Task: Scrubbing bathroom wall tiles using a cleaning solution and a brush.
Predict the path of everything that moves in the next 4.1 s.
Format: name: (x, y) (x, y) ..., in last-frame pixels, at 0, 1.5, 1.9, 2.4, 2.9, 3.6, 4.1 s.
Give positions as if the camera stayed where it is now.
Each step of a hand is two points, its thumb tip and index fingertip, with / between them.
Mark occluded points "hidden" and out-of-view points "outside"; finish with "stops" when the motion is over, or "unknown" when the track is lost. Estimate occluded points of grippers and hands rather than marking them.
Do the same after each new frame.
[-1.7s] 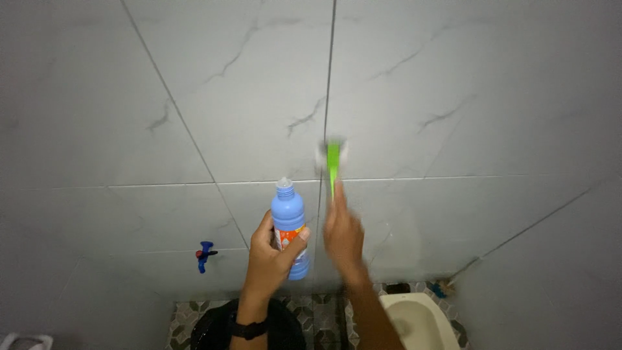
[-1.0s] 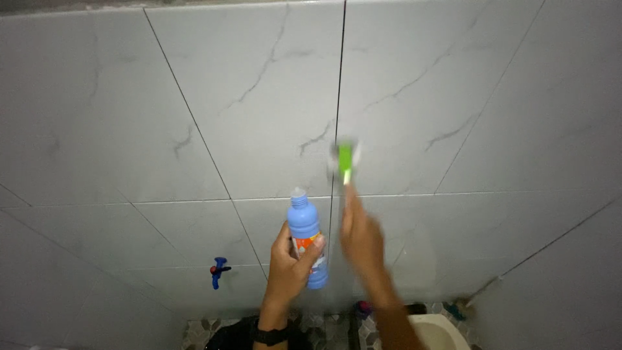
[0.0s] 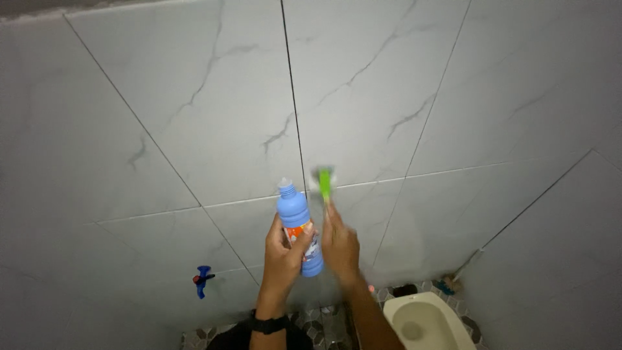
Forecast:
blue cleaning solution bottle: (298, 227) (284, 233) (276, 227) (274, 229) (279, 235) (278, 236) (289, 220)
green scrub brush: (326, 192) (329, 143) (338, 225) (361, 171) (396, 121) (398, 100) (385, 210)
left hand: (309, 226)/(305, 215) (299, 231)/(291, 222) (290, 226)/(282, 216) (289, 226)/(279, 215) (292, 232)/(284, 219) (291, 230)/(284, 222) (303, 217)/(297, 207)
right hand: (327, 220)/(330, 199) (327, 175)/(334, 151) (337, 242)/(343, 224) (357, 200)/(366, 179) (391, 156)/(398, 135) (390, 137)/(401, 116) (381, 232)/(390, 216)

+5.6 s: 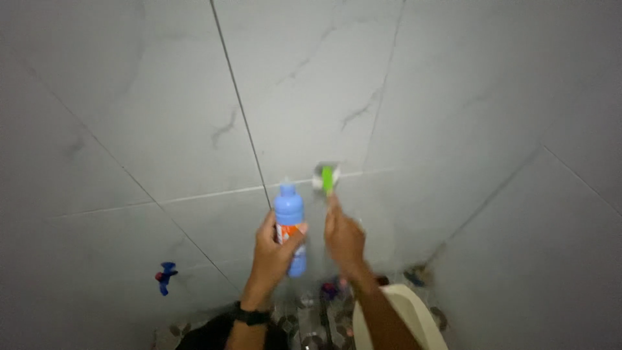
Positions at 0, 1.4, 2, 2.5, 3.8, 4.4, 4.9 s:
blue cleaning solution bottle: (291, 228) (255, 225) (240, 229) (255, 228) (234, 231) (234, 238) (257, 234)
green scrub brush: (328, 189) (312, 201) (309, 211) (308, 127) (403, 163) (378, 179) (287, 194)
left hand: (305, 228)/(298, 219) (267, 222)/(260, 213) (252, 223)/(247, 217) (265, 222)/(260, 215) (247, 225)/(238, 221) (248, 235)/(240, 227) (270, 231)/(262, 224)
right hand: (330, 214)/(337, 193) (313, 226)/(316, 204) (305, 233)/(310, 210) (305, 159)/(313, 133) (392, 181)/(405, 167) (370, 195)/(383, 179) (317, 206)/(330, 189)

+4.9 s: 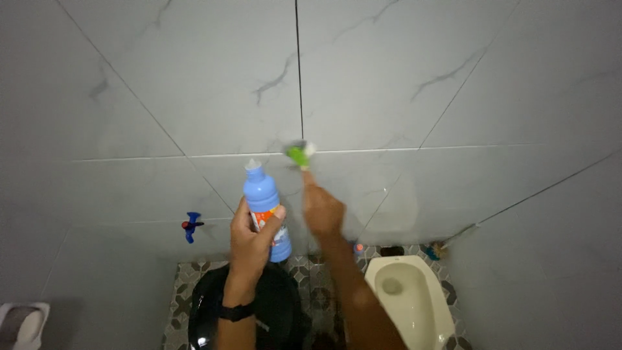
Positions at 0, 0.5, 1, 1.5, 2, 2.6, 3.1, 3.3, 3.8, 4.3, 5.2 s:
blue cleaning solution bottle: (266, 212) (273, 208) (273, 212) (277, 213) (280, 213) (263, 217) (255, 217) (249, 220) (251, 218) (256, 215) (226, 221)
green scrub brush: (303, 165) (348, 154) (461, 150) (350, 138) (321, 144) (432, 147) (432, 144) (438, 149) (436, 151) (300, 160) (404, 122)
left hand: (281, 211)/(273, 200) (288, 207)/(281, 200) (286, 209)/(282, 201) (290, 210)/(287, 202) (292, 209)/(291, 200) (276, 213)/(274, 205) (269, 216)/(265, 205) (264, 217)/(259, 207) (265, 217)/(262, 206) (269, 212)/(266, 203) (240, 217)/(236, 207)
right hand: (335, 182)/(352, 165) (322, 182)/(333, 157) (446, 175)/(464, 157) (351, 171)/(355, 146) (325, 175)/(328, 151) (419, 168)/(437, 152) (347, 179)/(355, 166) (331, 178)/(337, 163) (315, 183)/(317, 165) (310, 186)/(308, 165) (390, 150)/(404, 129)

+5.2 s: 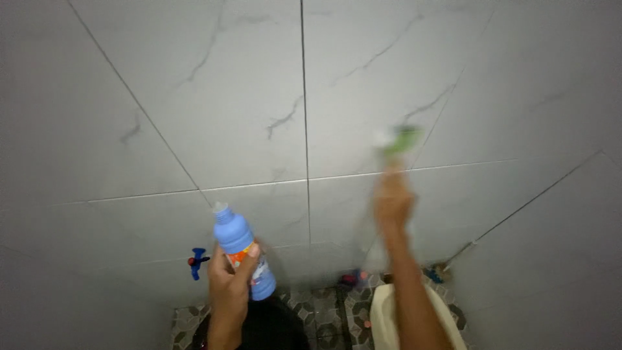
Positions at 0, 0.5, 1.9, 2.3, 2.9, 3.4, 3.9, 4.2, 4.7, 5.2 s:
blue cleaning solution bottle: (242, 253) (284, 194) (343, 76) (254, 23) outside outside outside outside outside outside
green scrub brush: (396, 153) (304, 165) (338, 127) (459, 97) (474, 86) (316, 110) (317, 101) (320, 10) (317, 110) (319, 73)
left hand: (255, 248)/(250, 239) (299, 196)/(285, 179) (336, 109)/(317, 95) (300, 58)/(260, 6) outside outside outside outside outside outside
right hand: (386, 178)/(396, 159) (313, 195)/(313, 171) (347, 164)/(351, 136) (443, 130)/(459, 114) (455, 113)/(469, 94) (318, 143)/(322, 119) (314, 141)/(321, 106) (315, 64)/(323, 22) (314, 142)/(320, 112) (316, 114)/(326, 77)

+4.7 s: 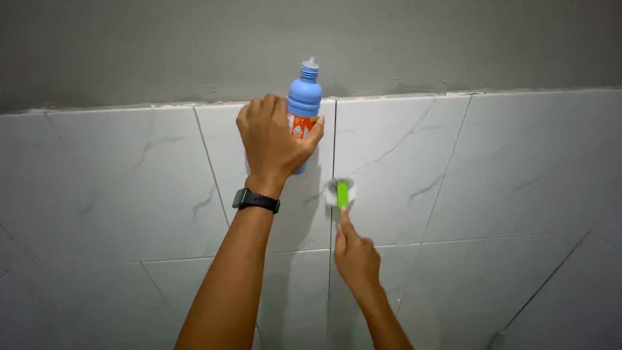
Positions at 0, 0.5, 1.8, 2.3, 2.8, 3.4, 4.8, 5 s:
green scrub brush: (343, 203) (346, 178) (389, 176) (406, 148) (411, 200) (417, 272) (432, 257) (438, 223)
left hand: (322, 121)/(293, 109) (325, 121)/(295, 107) (318, 128)/(290, 102) (314, 128)/(290, 108) (319, 132)/(291, 108) (328, 127)/(296, 111) (316, 132)/(285, 112) (315, 131)/(285, 111)
right hand: (341, 228)/(346, 205) (343, 206)/(351, 181) (393, 206)/(397, 191) (407, 179)/(413, 161) unknown

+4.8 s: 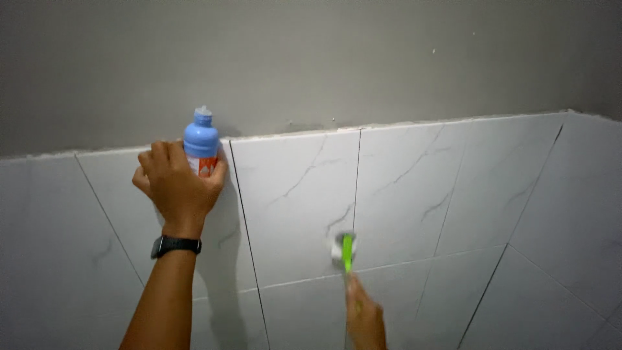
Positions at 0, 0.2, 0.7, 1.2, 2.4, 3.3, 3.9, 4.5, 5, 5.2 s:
blue cleaning solution bottle: (202, 157) (202, 156) (200, 159) (273, 230) (358, 162) (369, 139) (379, 139) (371, 146) stops
green scrub brush: (348, 266) (350, 234) (330, 256) (322, 166) (249, 205) (242, 169) (245, 168) (249, 171) (266, 231) (256, 170)
left hand: (219, 160)/(184, 144) (217, 160)/(183, 144) (219, 163)/(184, 149) (286, 226)/(279, 226) (270, 236)/(257, 211) (259, 206)/(241, 179) (259, 203)/(244, 175) (261, 208)/(250, 178) (278, 257)/(264, 231) (270, 207)/(256, 178)
right hand: (358, 258)/(358, 245) (355, 257)/(357, 241) (331, 276)/(335, 257) (325, 198)/(323, 179) (336, 149)/(356, 149) (351, 139)/(375, 124) (353, 133)/(383, 116) (348, 145)/(369, 115) (353, 150)/(371, 119) (352, 149)/(370, 122)

